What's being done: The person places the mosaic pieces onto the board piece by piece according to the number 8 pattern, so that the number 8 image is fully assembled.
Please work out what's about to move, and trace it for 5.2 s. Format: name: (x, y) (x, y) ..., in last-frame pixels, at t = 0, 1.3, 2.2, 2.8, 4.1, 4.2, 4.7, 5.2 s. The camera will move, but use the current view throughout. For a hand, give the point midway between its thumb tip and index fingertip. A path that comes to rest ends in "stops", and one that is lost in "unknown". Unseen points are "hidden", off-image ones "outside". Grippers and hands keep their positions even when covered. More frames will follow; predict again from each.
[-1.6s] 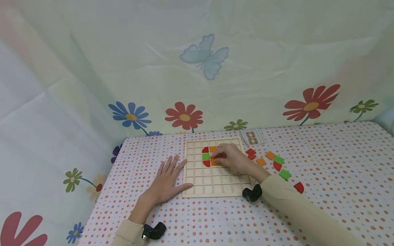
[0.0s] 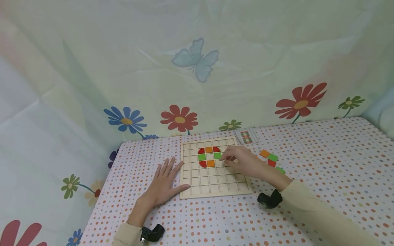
red quarter-circle tile: hidden (294, 181) (244, 160) (218, 162) stops
right hand: (232, 163) (300, 181) (251, 162) (227, 159) (229, 162) (233, 162) (261, 158) (263, 162)

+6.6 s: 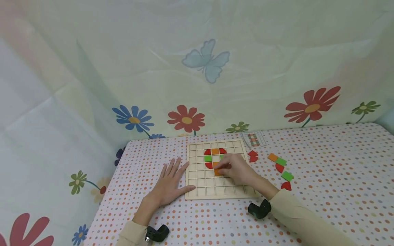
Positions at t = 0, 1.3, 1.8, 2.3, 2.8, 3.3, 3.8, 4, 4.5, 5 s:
red quarter-circle tile: (286, 186) (286, 186) (286, 186) (286, 186) (288, 186) (286, 184) (244, 166) (234, 169) (227, 172) (227, 173)
right hand: (224, 171) (224, 173) (245, 179) (292, 192) (295, 189) (290, 188) (249, 171) (239, 167) (232, 169) (236, 173)

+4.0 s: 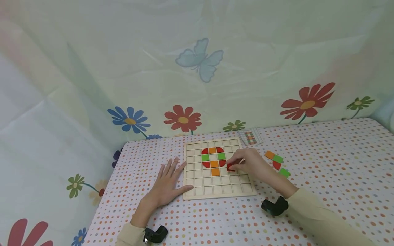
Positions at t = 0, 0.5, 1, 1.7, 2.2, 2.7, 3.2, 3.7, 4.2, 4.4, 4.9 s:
red quarter-circle tile: (231, 167) (224, 170) stops
red quarter-circle tile: (250, 157) (250, 157) (250, 157) (250, 157) (250, 157) (250, 156) (250, 156) (250, 157) (239, 155) (226, 157) (207, 171)
right hand: (237, 166) (230, 168) (233, 172) (245, 160) (255, 158) (257, 158) (258, 158) (257, 159) (244, 159) (232, 162) (214, 170)

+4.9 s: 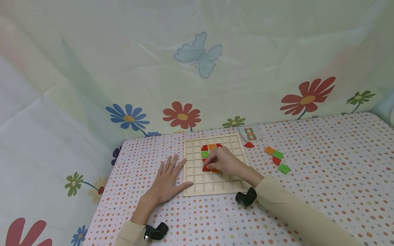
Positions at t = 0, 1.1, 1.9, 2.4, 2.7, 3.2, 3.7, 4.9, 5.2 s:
green square tile: (278, 154) (278, 154) (278, 154) (278, 154) (278, 154) (278, 153) (278, 154) (208, 177) (207, 177)
right hand: (214, 167) (213, 168) (214, 170) (226, 166) (261, 157) (285, 153) (286, 155) (213, 175) (214, 176)

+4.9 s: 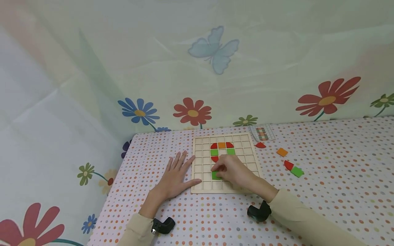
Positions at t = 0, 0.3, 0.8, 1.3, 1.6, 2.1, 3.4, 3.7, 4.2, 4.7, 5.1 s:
green square tile: (297, 172) (297, 172) (297, 172) (297, 172) (297, 172) (297, 171) (237, 174) stops
right hand: (222, 174) (222, 175) (225, 176) (261, 167) (294, 167) (304, 172) (243, 172) (241, 174) (241, 176) (241, 177) (246, 174)

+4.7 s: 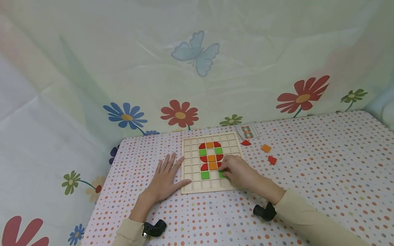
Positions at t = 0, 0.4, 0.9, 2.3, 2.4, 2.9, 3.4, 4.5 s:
red quarter-circle tile: (272, 160) (272, 160) (272, 159) (241, 166) (228, 169) (206, 184) stops
right hand: (229, 174) (234, 171) (272, 160) (247, 168) (234, 171) (211, 183) (211, 182) (251, 149)

